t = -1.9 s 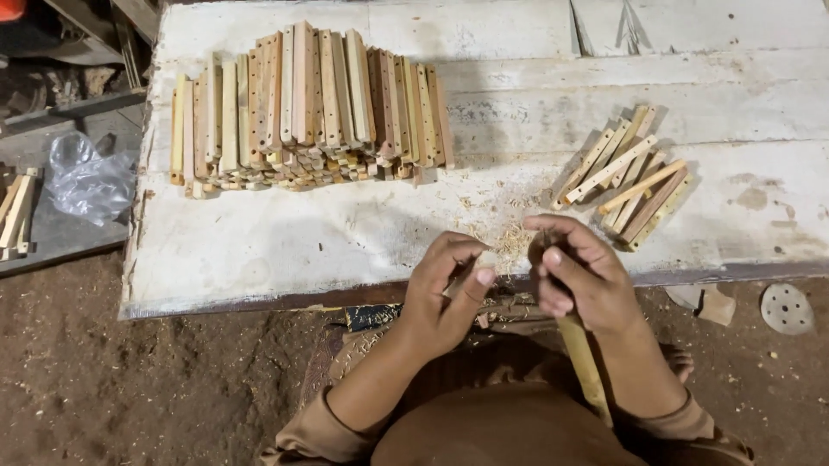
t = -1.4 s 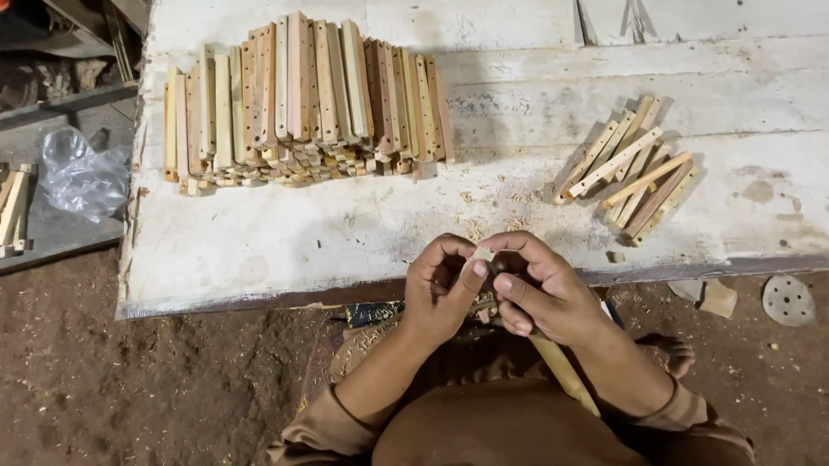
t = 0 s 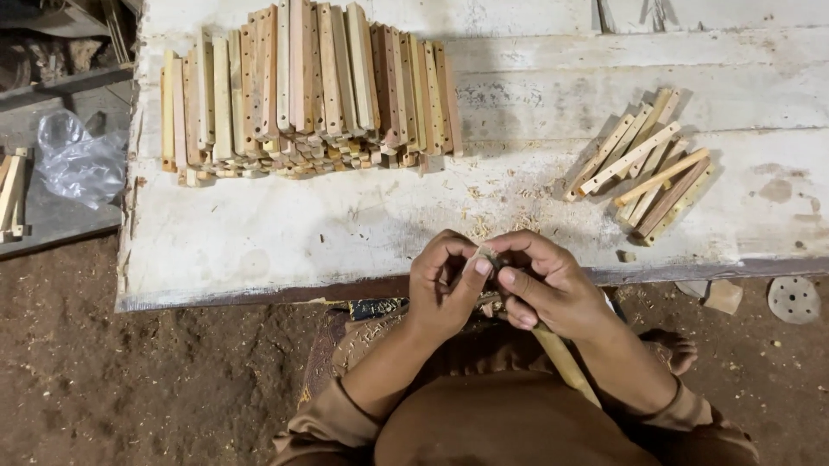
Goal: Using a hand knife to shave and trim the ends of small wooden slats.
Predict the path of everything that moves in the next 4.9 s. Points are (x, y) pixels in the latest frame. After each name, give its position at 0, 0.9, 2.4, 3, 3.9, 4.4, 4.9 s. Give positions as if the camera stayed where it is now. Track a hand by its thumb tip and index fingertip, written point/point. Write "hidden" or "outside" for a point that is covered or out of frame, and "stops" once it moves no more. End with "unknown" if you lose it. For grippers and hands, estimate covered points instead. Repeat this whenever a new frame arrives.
knife with long wooden handle: (547, 339) (546, 343) (557, 335) (557, 330) (550, 340) (555, 325) (540, 343)
grayish wooden slat: (473, 268) (472, 269) (480, 263) (487, 258) (475, 267) (459, 264) (471, 270)
left hand: (486, 258)/(481, 260) (482, 258)/(479, 266) (495, 260)/(491, 240) (493, 256)/(492, 232) (489, 261)/(479, 270) (449, 245)/(478, 264) (477, 266)/(474, 272)
right hand: (507, 272)/(490, 248) (503, 277)/(485, 246) (526, 262)/(510, 234) (517, 259)/(503, 239) (509, 271)/(489, 248) (525, 253)/(501, 224) (499, 279)/(480, 248)

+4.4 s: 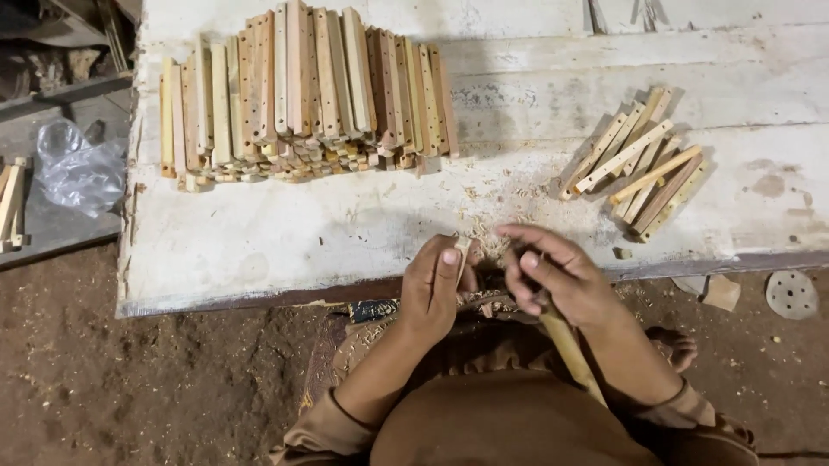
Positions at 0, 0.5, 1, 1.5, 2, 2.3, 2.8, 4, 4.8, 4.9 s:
knife with long wooden handle: (553, 324) (538, 342) (543, 339) (579, 316) (540, 341) (539, 342) (562, 322) (543, 318) (446, 126) (446, 126)
grayish wooden slat: (457, 264) (469, 270) (471, 276) (462, 305) (465, 272) (467, 273) (468, 287) (460, 305) (384, 79) (383, 77)
left hand: (447, 245)/(476, 264) (475, 266)/(472, 272) (479, 266)/(476, 272) (466, 296)/(483, 301) (470, 261)/(477, 270) (471, 263)/(478, 276) (467, 279)/(495, 275) (471, 267)/(476, 256) (386, 140)/(388, 141) (386, 140)/(385, 148)
right hand: (523, 253)/(499, 224) (497, 278)/(478, 248) (501, 273)/(481, 250) (544, 227)/(530, 206) (498, 277)/(477, 245) (495, 278)/(474, 252) (526, 242)/(510, 224) (484, 261)/(477, 235) (376, 24)/(381, 4) (377, 23)/(388, 6)

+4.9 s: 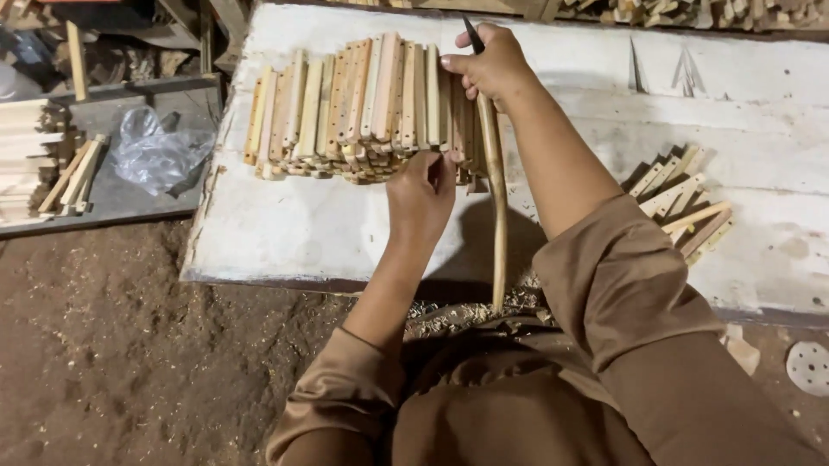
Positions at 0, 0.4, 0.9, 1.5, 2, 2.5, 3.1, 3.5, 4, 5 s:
knife with long wooden handle: (494, 158) (662, 292) (706, 380) (638, 359) (599, 358) (622, 347) (594, 356) (605, 345) (585, 356) (582, 352)
pale wooden slat with holes: (670, 195) (672, 198) (674, 201) (606, 250) (574, 276) (549, 262) (546, 275) (545, 278) (539, 275) (512, 283)
left hand: (446, 161)/(444, 168) (591, 214)/(583, 205) (688, 193)/(677, 192) (570, 235)/(562, 223) (542, 262)/(551, 239) (536, 250)/(546, 239) (543, 265)/(534, 267) (537, 262)/(541, 274) (530, 261)/(527, 266) (504, 247)/(518, 249)
right hand: (447, 62)/(458, 50) (632, 199)/(622, 174) (725, 299)/(701, 275) (619, 276)/(599, 244) (566, 275)/(554, 245) (606, 255)/(585, 220) (558, 279)/(541, 251) (577, 250)/(566, 228) (546, 278)/(527, 243) (545, 273)/(527, 243)

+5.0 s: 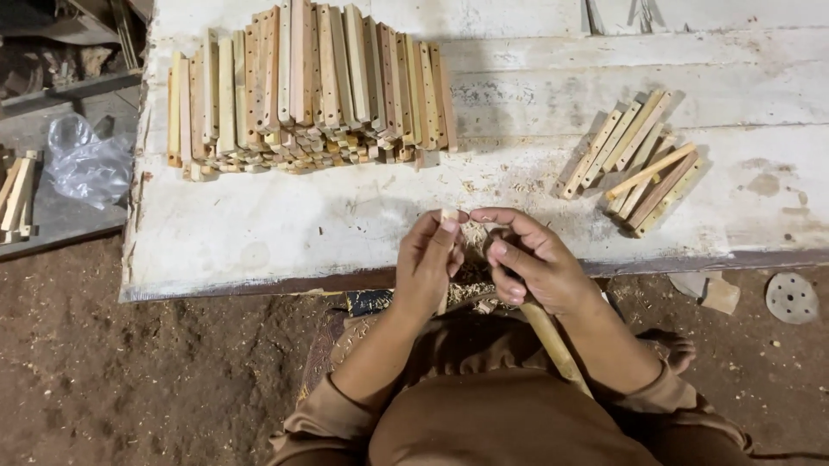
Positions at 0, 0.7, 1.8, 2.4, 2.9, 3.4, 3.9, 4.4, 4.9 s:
pale wooden slat with holes: (446, 261) (416, 236) (465, 254) (465, 256) (473, 259) (462, 262) (463, 257) (460, 255) (453, 287)
left hand: (450, 221)/(467, 221) (356, 201)/(379, 186) (481, 250)/(478, 235) (477, 248)/(482, 232) (478, 251)/(479, 246) (476, 254)/(470, 247) (465, 240)/(474, 244) (464, 231)/(472, 242) (460, 237)/(479, 253)
right hand: (495, 243)/(476, 214) (511, 232)/(492, 209) (497, 252)/(481, 224) (510, 245)/(495, 219) (506, 244)/(488, 228) (497, 259)/(481, 236) (495, 248)/(482, 229) (494, 239)/(481, 220) (489, 248)/(473, 220)

